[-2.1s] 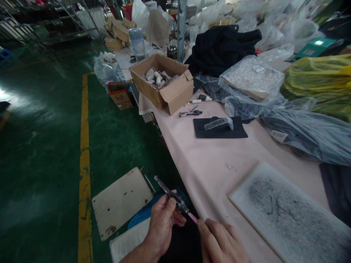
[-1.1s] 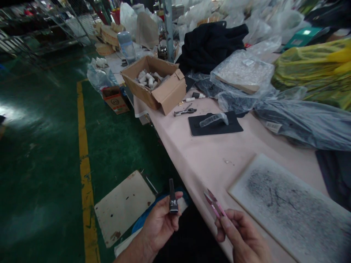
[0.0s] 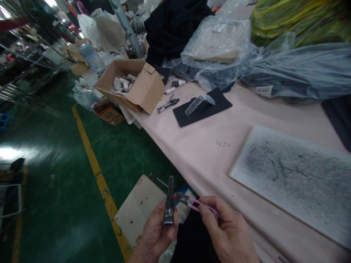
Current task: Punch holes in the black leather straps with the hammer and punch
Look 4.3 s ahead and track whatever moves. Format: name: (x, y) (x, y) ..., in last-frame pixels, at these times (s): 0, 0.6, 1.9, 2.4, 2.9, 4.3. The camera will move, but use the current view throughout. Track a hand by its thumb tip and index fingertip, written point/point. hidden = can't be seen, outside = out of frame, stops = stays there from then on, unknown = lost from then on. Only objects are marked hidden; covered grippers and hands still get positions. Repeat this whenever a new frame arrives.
metal punch tool: (169, 201) (167, 199) hidden (335, 169) outside hidden
pink thread snips: (197, 205) (190, 209) outside outside outside outside
right hand: (200, 206)/(197, 212) (193, 206)/(191, 216) outside outside outside outside

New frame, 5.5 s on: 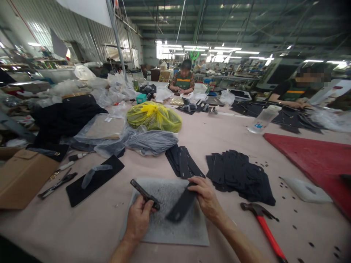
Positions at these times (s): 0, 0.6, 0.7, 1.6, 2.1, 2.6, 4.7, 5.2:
metal punch tool: (145, 194) (145, 192) (145, 194) (170, 192) (172, 193) (180, 195) stops
black leather strap: (183, 202) (180, 217) (178, 221) (176, 228) stops
left hand: (153, 200)/(152, 200) (153, 201)/(151, 199) (154, 202)/(152, 200) (174, 196)/(178, 196) (177, 197)/(179, 197) (178, 198)/(183, 196) (177, 200)/(181, 201) (177, 200)/(182, 200)
right hand: (196, 189)/(187, 188) (194, 213)/(187, 197) (186, 226)/(182, 206) (175, 241)/(176, 215) stops

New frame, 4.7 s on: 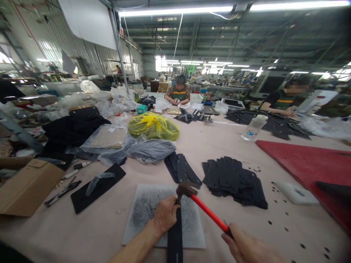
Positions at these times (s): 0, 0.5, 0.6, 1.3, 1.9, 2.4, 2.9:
metal punch tool: (178, 199) (180, 198) (178, 197) (177, 196) (161, 189) (164, 198) (165, 201)
black leather strap: (175, 234) (175, 234) (175, 234) (175, 236) (174, 210) (173, 204) (174, 202)
left hand: (175, 205)/(179, 205) (176, 205)/(180, 205) (176, 205)/(179, 205) (177, 204)/(179, 204) (166, 197)/(169, 198) (168, 207)/(172, 207) (169, 208)/(173, 209)

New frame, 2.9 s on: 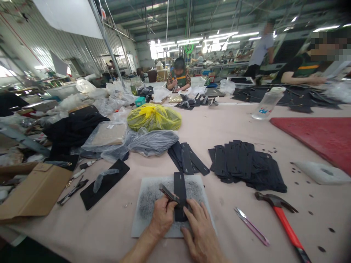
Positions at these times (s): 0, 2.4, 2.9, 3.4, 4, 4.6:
metal punch tool: (169, 194) (171, 194) (172, 197) (174, 200) (179, 202) (181, 200)
left hand: (174, 201)/(179, 201) (176, 203)/(180, 201) (177, 204)/(182, 202) (179, 205)/(183, 203) stops
right hand: (189, 228)/(182, 210) outside/(219, 253) (192, 218)/(186, 202) (193, 217)/(187, 202) (194, 216)/(188, 201) (269, 228)/(273, 219)

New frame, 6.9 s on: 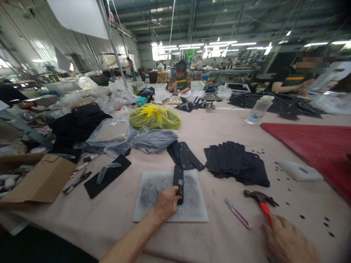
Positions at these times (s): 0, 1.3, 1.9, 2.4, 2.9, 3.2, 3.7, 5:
metal punch tool: (180, 189) (181, 191) (180, 192) (179, 189) (178, 191) (162, 180) (158, 181) (158, 181)
black leather strap: (178, 184) (178, 184) (178, 184) (178, 184) (178, 184) (179, 184) (177, 183) (226, 159)
left hand: (177, 196)/(180, 197) (177, 197)/(179, 199) (176, 197)/(180, 198) (176, 196)/(181, 195) (177, 195)/(182, 192) (168, 186)/(171, 186) (164, 186)/(166, 186) (164, 185)/(166, 186)

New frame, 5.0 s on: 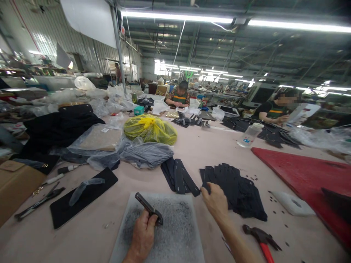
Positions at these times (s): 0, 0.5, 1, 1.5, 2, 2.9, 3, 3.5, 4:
metal punch tool: (149, 207) (149, 207) (149, 207) (149, 207) (151, 208) (170, 207) (170, 207) (174, 209) (176, 208)
black leather strap: (179, 175) (181, 170) (176, 222) (176, 243) (171, 252) stops
right hand: (206, 188)/(208, 184) (179, 184)/(183, 176) (179, 224)/(174, 222) (190, 229)/(175, 206) (170, 249)/(176, 221) (177, 252)/(178, 229) stops

